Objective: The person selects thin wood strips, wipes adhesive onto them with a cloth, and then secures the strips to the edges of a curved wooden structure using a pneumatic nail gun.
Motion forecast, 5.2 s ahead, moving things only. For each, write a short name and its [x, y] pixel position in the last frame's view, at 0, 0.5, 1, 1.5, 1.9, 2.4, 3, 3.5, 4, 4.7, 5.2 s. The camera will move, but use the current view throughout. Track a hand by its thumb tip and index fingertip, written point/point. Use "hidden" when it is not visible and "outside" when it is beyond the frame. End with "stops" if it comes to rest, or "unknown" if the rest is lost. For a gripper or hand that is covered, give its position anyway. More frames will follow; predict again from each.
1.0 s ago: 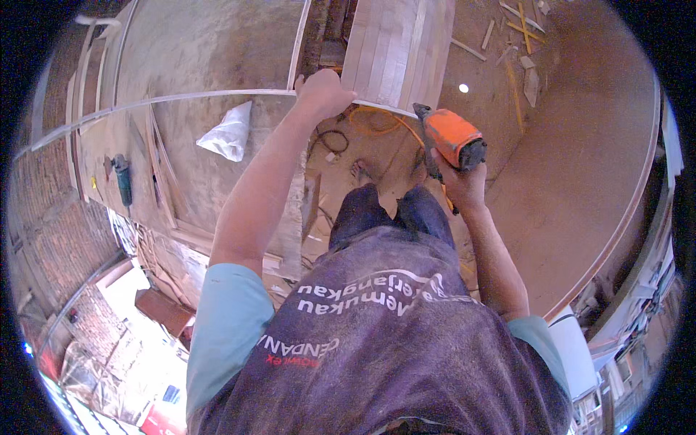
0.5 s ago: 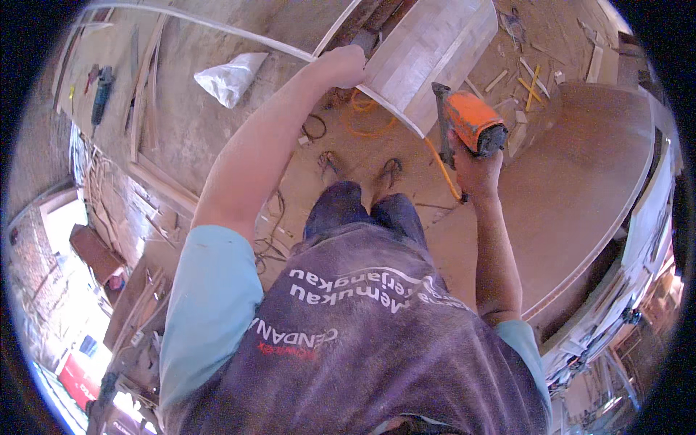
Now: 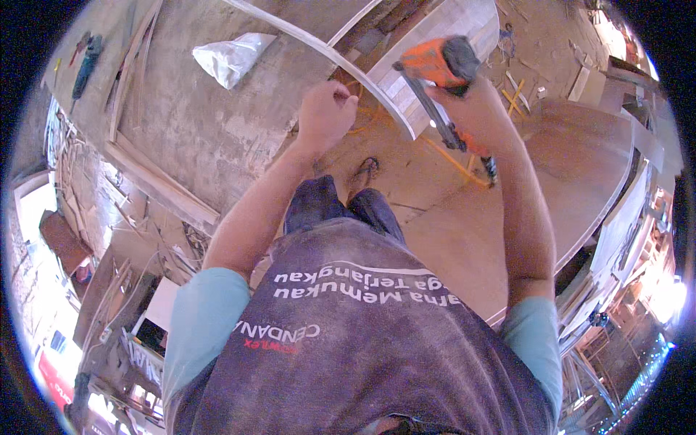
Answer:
orange pneumatic nail gun: [440, 76] [401, 44] [403, 57] [392, 153] [354, 136] [353, 130] [352, 127] [352, 128] [352, 130] [356, 130] [429, 131]
left hand: [358, 91]/[347, 95] [323, 39]/[323, 61] [326, 39]/[319, 46] [349, 75]/[327, 83] [349, 123]/[328, 120] [350, 115]/[338, 116] [349, 114]/[336, 115] [348, 114]/[336, 114] [348, 118]/[338, 118] [351, 118]/[342, 117] [339, 101]/[341, 106]
right hand: [433, 92]/[441, 81] [387, 59]/[405, 55] [400, 74]/[418, 70] [389, 184]/[403, 146] [341, 177]/[359, 135] [344, 166]/[359, 128] [347, 165]/[360, 127] [339, 166]/[358, 129] [346, 168]/[361, 132] [349, 168]/[364, 132] [430, 157]/[445, 125]

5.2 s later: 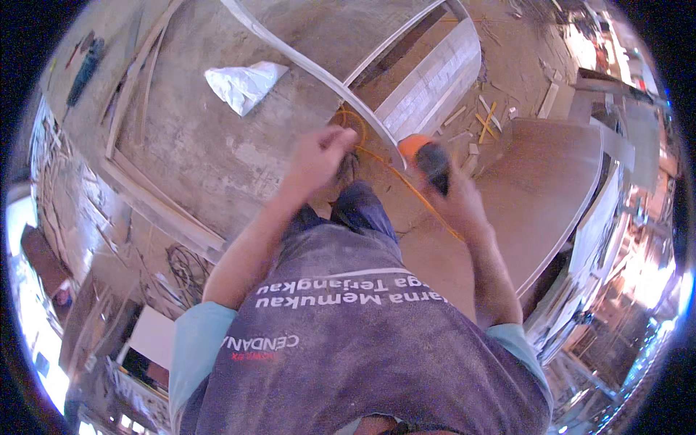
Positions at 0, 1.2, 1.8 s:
orange pneumatic nail gun: [426, 163] [396, 64] [397, 65]
long thin wood strip: [285, 50] [305, 61] [305, 61]
left hand: [352, 135]/[349, 139] [319, 63]/[310, 74] [316, 61]/[307, 75]
right hand: [428, 186]/[439, 157] [393, 77]/[408, 71] [395, 81]/[400, 73]

